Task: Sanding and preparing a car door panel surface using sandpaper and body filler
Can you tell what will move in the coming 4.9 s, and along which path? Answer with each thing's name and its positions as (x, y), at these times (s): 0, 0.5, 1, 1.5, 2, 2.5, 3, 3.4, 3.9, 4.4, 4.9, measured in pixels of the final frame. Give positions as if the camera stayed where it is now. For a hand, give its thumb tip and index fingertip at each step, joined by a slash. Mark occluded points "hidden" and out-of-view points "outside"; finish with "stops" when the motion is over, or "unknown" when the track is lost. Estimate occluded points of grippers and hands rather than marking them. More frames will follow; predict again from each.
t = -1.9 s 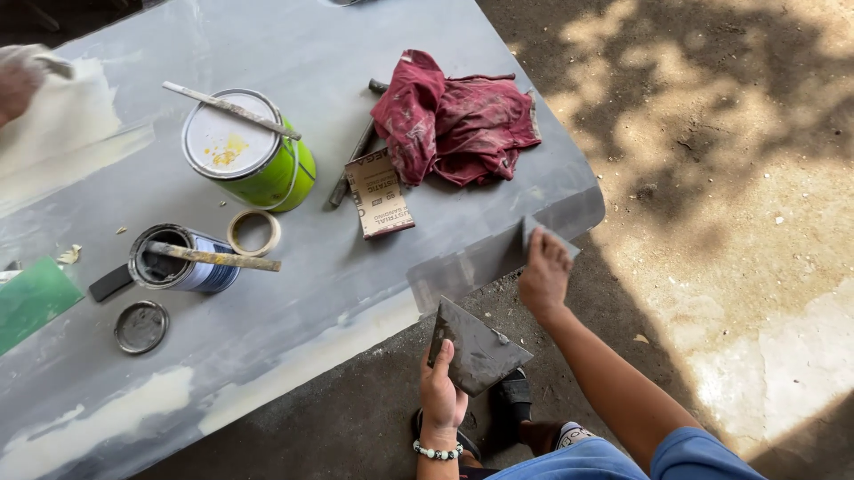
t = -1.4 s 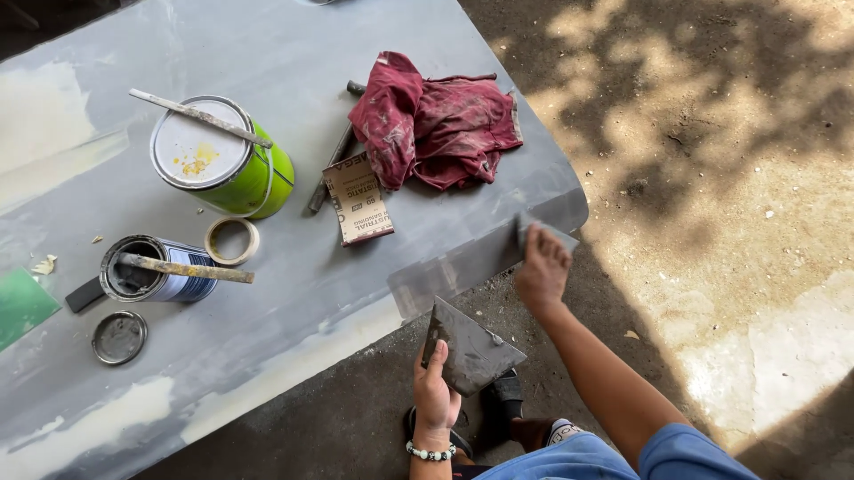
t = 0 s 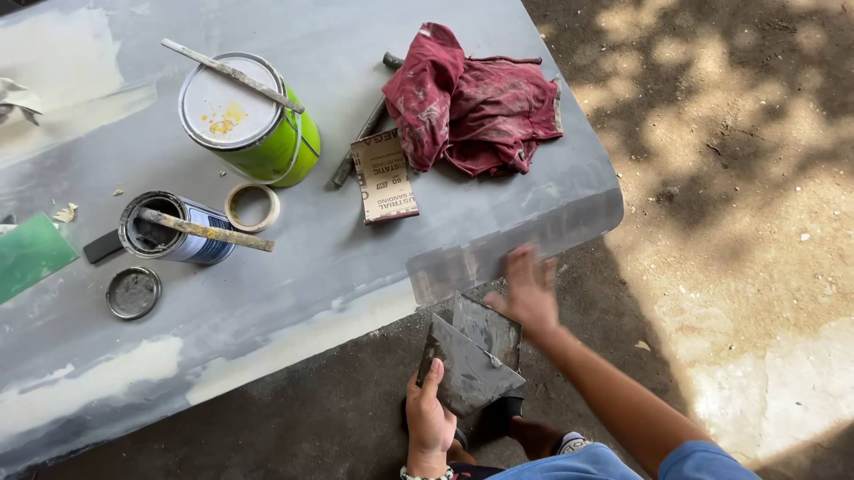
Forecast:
dark-stained metal putty spreader: (467, 371) (454, 382) (451, 420) outside outside (267, 439) (144, 340) (135, 311) (150, 283) (164, 281) (186, 288)
thin grey metal putty spreader: (486, 329) (472, 338) (460, 353) (469, 362) (481, 373) (330, 466) (130, 331) (112, 344) (113, 321) (144, 315) (164, 307)
left hand: (435, 361)/(447, 352) (419, 373)/(430, 360) (412, 415)/(426, 403) (418, 475)/(447, 449) outside outside/(255, 439) (150, 354)/(148, 333) (72, 340)/(138, 287) (96, 288)/(163, 249) (129, 283)/(185, 253) (161, 291)/(202, 263)
right hand: (513, 288)/(521, 249) (481, 286)/(490, 247) (476, 350)/(462, 355) (451, 361)/(434, 373) (481, 339)/(486, 337) outside/(332, 456) (195, 366)/(134, 345) (159, 351)/(110, 334) (156, 338)/(115, 312) (182, 321)/(128, 297) (186, 304)/(145, 279)

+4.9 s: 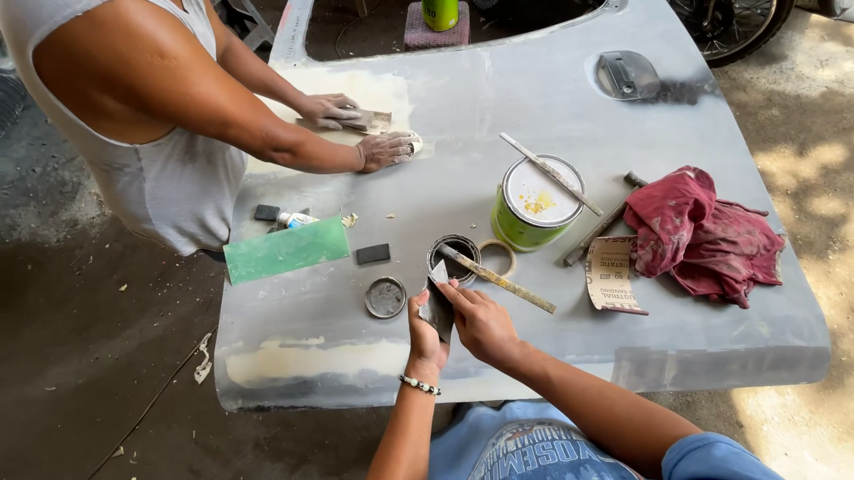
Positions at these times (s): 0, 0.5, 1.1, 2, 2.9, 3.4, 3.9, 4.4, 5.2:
dark-stained metal putty spreader: (435, 296) (426, 306) (436, 311) (432, 339) (440, 348) (441, 354) stops
thin grey metal putty spreader: (443, 309) (435, 320) (446, 306) (459, 288) (461, 286) (466, 296) (488, 299) (472, 273) (485, 248)
yellowish wooden stir stick: (498, 280) (498, 280) (498, 280) (501, 275) (499, 238) (488, 240) stops
left hand: (420, 293)/(448, 279) (412, 291)/(442, 276) (426, 295)/(441, 277) (408, 324)/(432, 301) (419, 332)/(446, 307) (422, 338)/(451, 307) (416, 335)/(444, 309) (425, 335)/(452, 313) (422, 338)/(448, 316)
right hand: (456, 312)/(439, 285) (452, 326)/(431, 299) (450, 304)/(438, 275) (463, 271)/(466, 256) (466, 266)/(468, 253) (471, 279)/(471, 266) (493, 281)/(494, 275) (483, 283)/(473, 269) (486, 295)/(489, 288)

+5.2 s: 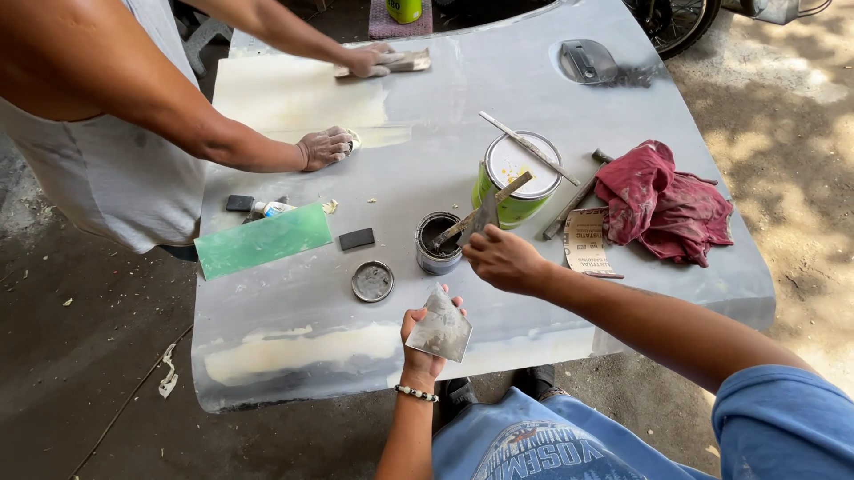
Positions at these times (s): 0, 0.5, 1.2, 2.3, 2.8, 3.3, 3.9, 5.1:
dark-stained metal putty spreader: (440, 328) (443, 324) (543, 354) (615, 416) (595, 409) (598, 411) (662, 416) (640, 396)
thin grey metal putty spreader: (480, 220) (474, 259) (574, 375) (656, 430) (672, 402) (671, 427) (719, 414) (699, 427)
left hand: (423, 311)/(446, 289) (424, 307)/(449, 284) (533, 332)/(556, 314) (617, 391)/(652, 369) (581, 394)/(594, 377) (593, 387)/(608, 372) (705, 477)/(622, 364) (672, 450)/(606, 345)
right hand: (483, 265)/(486, 258) (495, 269)/(478, 261) (585, 384)/(578, 347) (674, 438)/(674, 396) (683, 411)/(669, 385) (692, 436)/(688, 395) (737, 424)/(723, 390) (707, 448)/(684, 414)

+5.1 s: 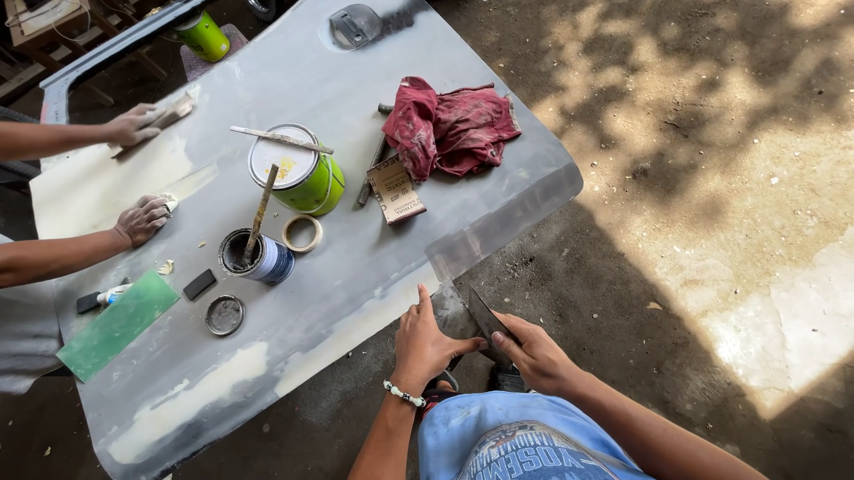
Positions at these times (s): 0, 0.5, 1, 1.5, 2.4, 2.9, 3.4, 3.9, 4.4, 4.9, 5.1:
dark-stained metal putty spreader: (451, 315) (450, 303) (454, 287) (472, 315) (507, 338) (451, 297) (473, 311) (499, 346) (482, 329) (466, 344) (448, 351)
thin grey metal putty spreader: (488, 320) (484, 314) (514, 309) (517, 354) (546, 303) (519, 319) (518, 314) (545, 341) (509, 335) (525, 318) (473, 358)
left hand: (486, 348)/(414, 284) (486, 326)/(409, 273) (489, 315)/(418, 257) (497, 333)/(468, 290) (534, 375)/(488, 316) (482, 338)/(415, 272) (502, 356)/(439, 283) (523, 381)/(497, 328) (508, 372)/(448, 295) (501, 373)/(438, 313) (463, 363)/(440, 330)
right hand: (494, 335)/(479, 314) (497, 328)/(484, 314) (527, 306)/(522, 298) (504, 312)/(509, 317) (559, 262)/(535, 284) (548, 340)/(525, 327) (527, 345)/(501, 328) (549, 310)/(534, 311) (532, 356)/(512, 340) (542, 328)/(535, 315) (487, 363)/(475, 344)

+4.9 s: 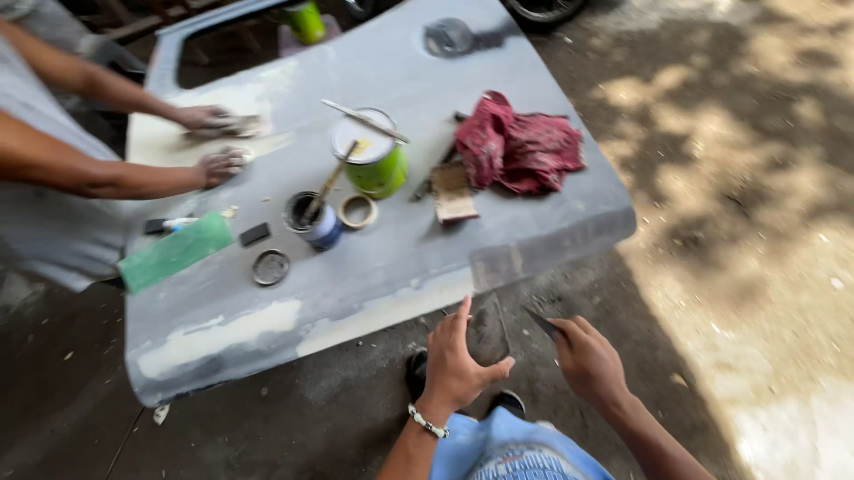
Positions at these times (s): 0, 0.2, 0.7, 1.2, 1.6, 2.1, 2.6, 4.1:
dark-stained metal putty spreader: (484, 331) (463, 336) (368, 323) (350, 316) (335, 302) (330, 280) (332, 282) (304, 255)
thin grey metal putty spreader: (543, 323) (487, 346) (445, 301) (390, 220) (359, 237) (364, 241) (355, 238) (378, 242)
yellowish wooden stir stick: (331, 181) (331, 181) (331, 181) (313, 174) (264, 184) (272, 188) (284, 188) (319, 192)
left hand: (512, 364)/(464, 296) (476, 350)/(460, 315) (363, 327)/(350, 303) (319, 307)/(338, 308) (303, 295)/(319, 294) (301, 276)/(320, 274) (303, 279)/(322, 280) (272, 254)/(288, 250)
right hand: (557, 335)/(553, 322) (500, 353)/(492, 334) (453, 293)/(454, 288) (361, 193)/(359, 186) (321, 209)/(320, 206) (327, 211)/(325, 207) (320, 205)/(320, 202) (349, 193)/(347, 196)

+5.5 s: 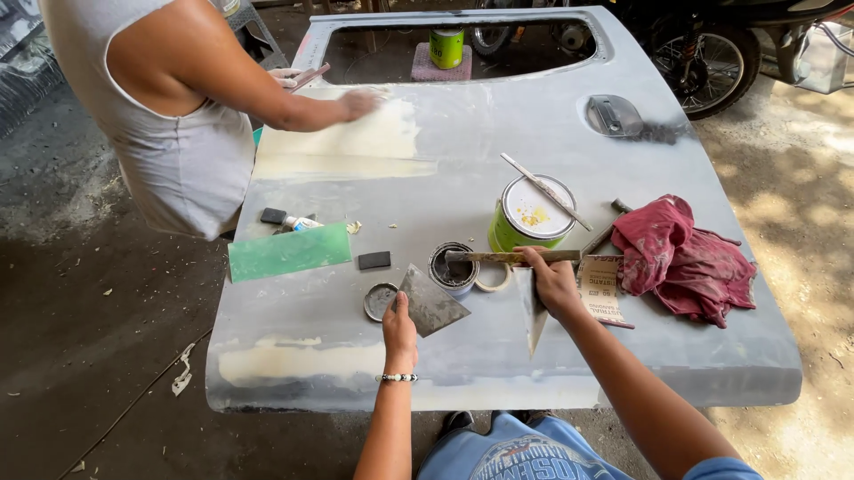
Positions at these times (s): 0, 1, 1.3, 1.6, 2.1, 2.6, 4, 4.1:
dark-stained metal putty spreader: (428, 303) (440, 286) (435, 289) (434, 296) (478, 334) (478, 369) (435, 312) (434, 311)
thin grey metal putty spreader: (532, 309) (533, 344) (501, 318) (525, 356) (527, 378) (553, 374) (523, 328) (519, 323)
yellowish wooden stir stick: (512, 256) (509, 279) (489, 265) (493, 278) stops
left hand: (399, 294)/(407, 289) (411, 276)/(421, 272) (413, 279)/(418, 274) (407, 285)/(417, 278) (453, 316)/(464, 313) (450, 356)/(457, 346) (412, 298)/(421, 294) (411, 297)/(420, 292)
right hand: (527, 249)/(516, 251) (519, 292)/(510, 279) (487, 269)/(485, 262) (527, 309)/(512, 331) (550, 364)/(537, 363) (532, 311)/(530, 306) (504, 283)/(501, 275) (502, 278)/(500, 272)

